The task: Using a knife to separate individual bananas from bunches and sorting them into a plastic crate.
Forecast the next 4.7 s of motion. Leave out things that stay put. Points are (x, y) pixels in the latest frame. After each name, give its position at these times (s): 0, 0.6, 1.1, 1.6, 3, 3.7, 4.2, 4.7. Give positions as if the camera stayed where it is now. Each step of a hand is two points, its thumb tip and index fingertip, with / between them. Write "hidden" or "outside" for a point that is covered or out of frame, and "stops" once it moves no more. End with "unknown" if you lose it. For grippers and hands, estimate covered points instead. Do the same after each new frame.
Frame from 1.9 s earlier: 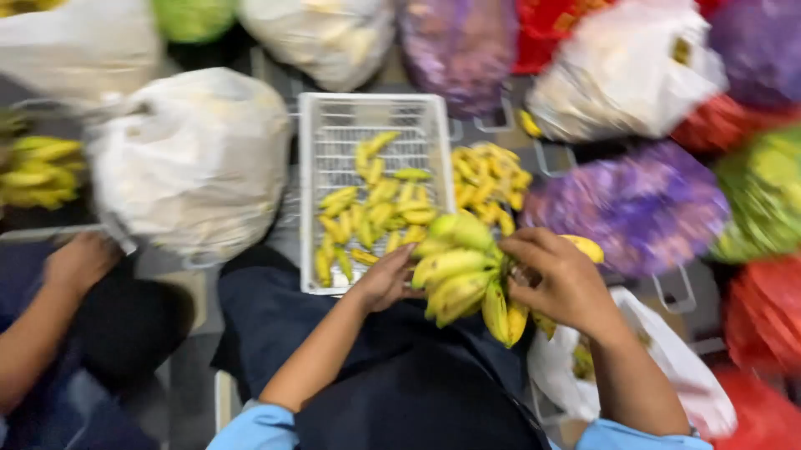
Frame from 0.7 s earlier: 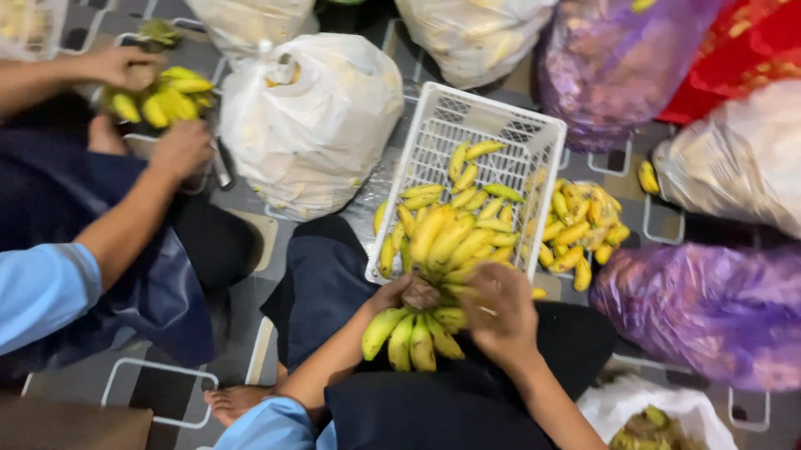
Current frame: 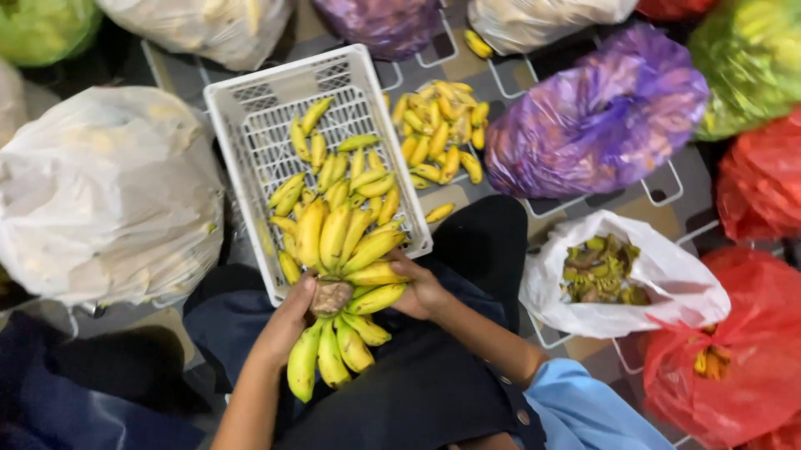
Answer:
bunch of yellow-green bananas: (335, 290) (337, 294) (317, 223) (300, 230) (297, 235) (298, 234) (308, 226) (308, 220)
green-handled knife: hidden hidden hidden hidden (307, 222) (309, 213) (380, 199) (329, 178)
left hand: (315, 274)/(321, 268) (334, 314)/(322, 294) (326, 261)/(307, 226) (311, 271)/(301, 242) (313, 250)/(274, 224) (308, 254)/(275, 225) (317, 246)/(280, 214) (314, 248)/(281, 216)
right hand: (394, 267)/(375, 241) (405, 264)/(394, 268) (520, 272)/(520, 265) (522, 276)/(525, 274) (337, 257)/(344, 235) (338, 249)/(349, 245) (383, 238)/(387, 233) (354, 224)/(360, 225)

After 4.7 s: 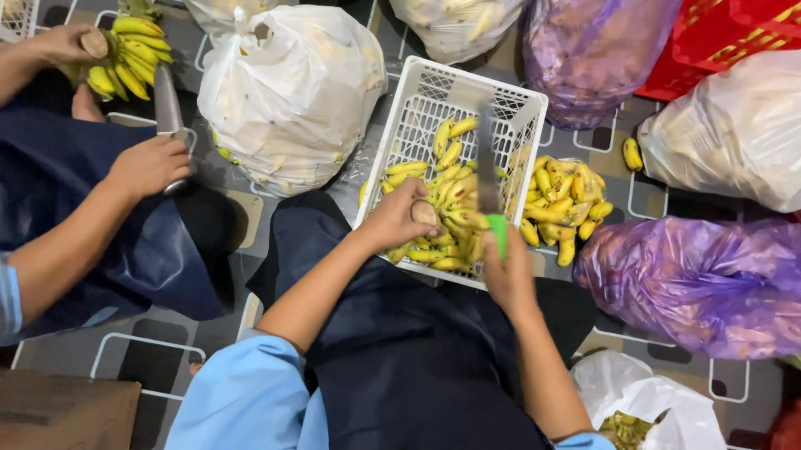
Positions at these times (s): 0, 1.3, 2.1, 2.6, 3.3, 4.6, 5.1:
bunch of yellow-green bananas: (444, 210) (443, 218) (465, 202) (455, 201) (452, 199) (442, 212) (429, 207)
green-handled knife: (491, 188) (467, 203) (457, 202) (559, 203) (583, 211) (467, 193) (481, 214)
left hand: (436, 235)/(425, 194) (428, 245)/(419, 215) (449, 230)/(433, 196) (434, 224)/(419, 190) (420, 216)/(401, 180) (407, 219)/(400, 200) (426, 223)/(417, 209)
right hand: (488, 235)/(488, 239) (469, 245)/(470, 248) (461, 245)/(474, 241) (529, 241)/(538, 233) (553, 254)/(548, 245) (475, 233)/(470, 241) (481, 248)/(476, 270)

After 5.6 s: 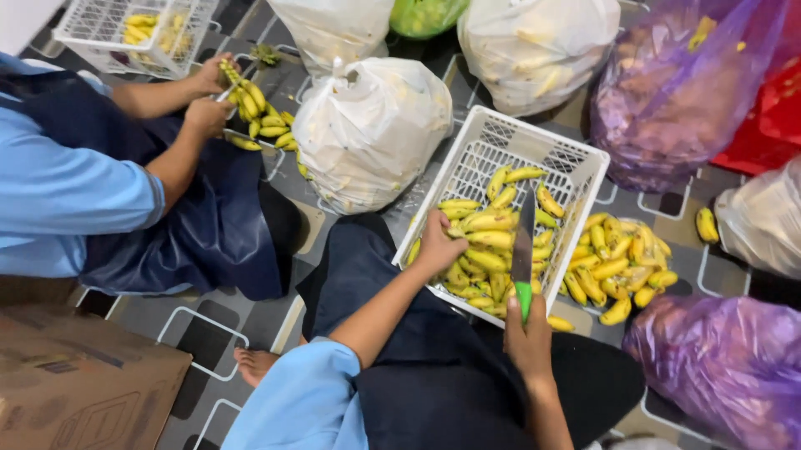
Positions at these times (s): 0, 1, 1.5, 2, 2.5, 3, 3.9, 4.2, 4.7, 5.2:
bunch of yellow-green bananas: (478, 238) (507, 237) (482, 235) (414, 220) (369, 306) (366, 300) (385, 295) (386, 294) (378, 287) (380, 286)
green-handled knife: (523, 255) (496, 233) (570, 226) (504, 288) (515, 262) stops
small yellow-green banana: hidden hidden hidden hidden hidden (586, 276) (565, 288) (526, 248) (465, 186) (465, 186)
small yellow banana: (616, 311) (616, 311) (616, 311) (616, 311) (616, 311) (616, 311) (616, 311) (616, 311) (618, 283) (623, 305)
left hand: (460, 242)/(446, 226) (478, 250)/(465, 223) (452, 246)/(432, 222) (386, 241)/(354, 216) (326, 317)/(316, 280) (338, 296)/(328, 278) (376, 270)/(364, 260) (379, 272)/(369, 262) (371, 269)/(366, 255) (372, 277)/(366, 250)
right hand: (514, 302)/(516, 307) (493, 277)/(504, 274) (552, 279)/(548, 278) (500, 330)/(514, 317) (582, 289)/(584, 288) (579, 276)/(597, 273) (588, 283)/(575, 271) (598, 279)/(601, 271) (630, 283)/(632, 277) (667, 293)/(639, 273)

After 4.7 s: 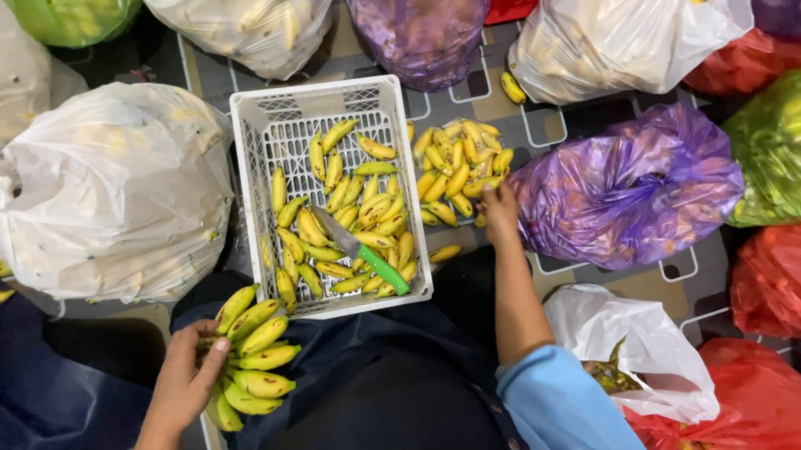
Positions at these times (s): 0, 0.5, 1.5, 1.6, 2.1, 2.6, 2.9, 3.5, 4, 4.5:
small yellow banana: (482, 188) (488, 218) (485, 208) (488, 203) (484, 204) (497, 225) (494, 234) (380, 210) stops
small yellow banana: (444, 254) (444, 254) (444, 254) (444, 254) (444, 254) (444, 254) (444, 254) (444, 254) (447, 234) (493, 229)
left hand: (225, 347)/(215, 330) (235, 352)/(212, 325) (236, 355)/(220, 328) (238, 355)/(220, 328) stops
right hand: (487, 189)/(488, 181) (511, 196)/(482, 190) (496, 191)/(497, 194) (483, 204)/(493, 203) (497, 203)/(492, 202) (522, 230)/(505, 221) (509, 238)/(503, 224) (453, 225)/(449, 214) (448, 232)/(456, 228) (505, 220)/(492, 200)

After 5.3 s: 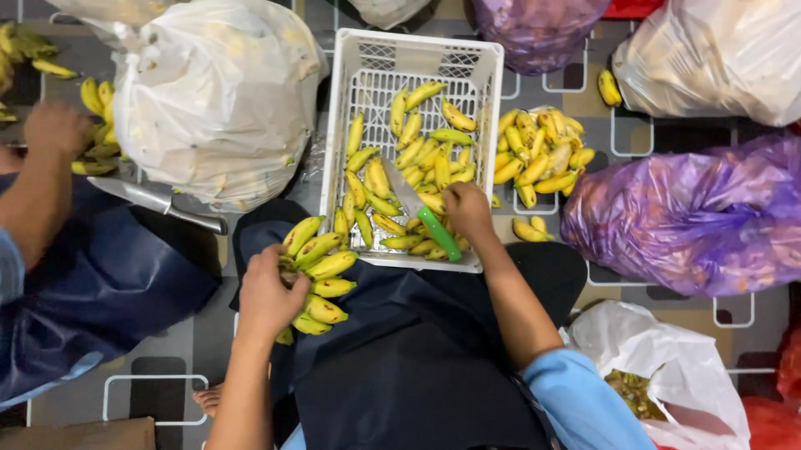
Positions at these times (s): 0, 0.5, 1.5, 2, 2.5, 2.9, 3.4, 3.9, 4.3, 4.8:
bunch of yellow-green bananas: (313, 275) (310, 275) (350, 216) (400, 194) (418, 186) (421, 185) (422, 186) (421, 192) (400, 196) (399, 180)
green-handled knife: (421, 210) (421, 210) (467, 165) (416, 179) (541, 183) (412, 181) (400, 183) (396, 187) (457, 165) (417, 207)
left hand: (301, 277)/(282, 252) (293, 285)/(280, 257) (335, 251)/(296, 224) (377, 213)/(346, 194) (391, 206)/(367, 209) (397, 216)/(368, 206) (397, 224)/(371, 211) (390, 223)/(361, 207) (374, 193)/(342, 183) (370, 166)/(345, 190)
right hand: (446, 194)/(452, 186) (424, 140)/(439, 124) (468, 220)/(476, 198) (420, 229)/(434, 201) (484, 238)/(499, 214) (430, 224)/(432, 219) (415, 234)/(426, 232) (418, 246)/(426, 241) (452, 219)/(454, 218) (430, 249)/(434, 240)

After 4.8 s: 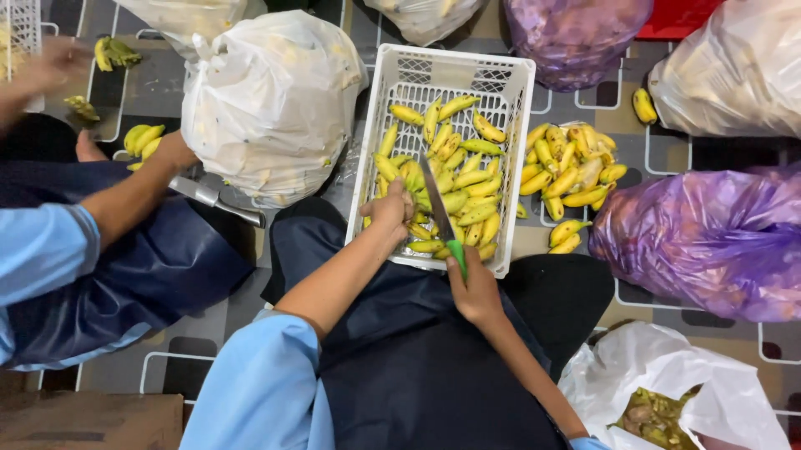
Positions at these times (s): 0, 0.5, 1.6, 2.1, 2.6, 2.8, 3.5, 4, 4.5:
bunch of yellow-green bananas: (425, 194) (452, 180) (447, 176) (443, 179) (426, 183) (423, 184) (432, 186) (384, 212) (384, 217)
green-handled knife: (442, 219) (439, 190) (430, 182) (485, 196) (464, 166) (538, 188) (423, 195) (404, 199) (408, 194)
left hand: (397, 180)/(374, 203) (404, 177)/(411, 191) (394, 169)/(398, 190) (394, 176)/(399, 194) (392, 176)/(385, 190) (392, 173)/(384, 184) (390, 179)/(384, 186) (359, 184)/(355, 192) (362, 196)/(365, 191)
right hand: (454, 259)/(458, 251) (456, 235)/(462, 215) (453, 226)/(457, 218) (474, 227)/(494, 216) (469, 213)/(467, 209) (476, 235)/(481, 232) (432, 240)/(440, 235) (411, 233)/(418, 227) (400, 233)/(411, 229)

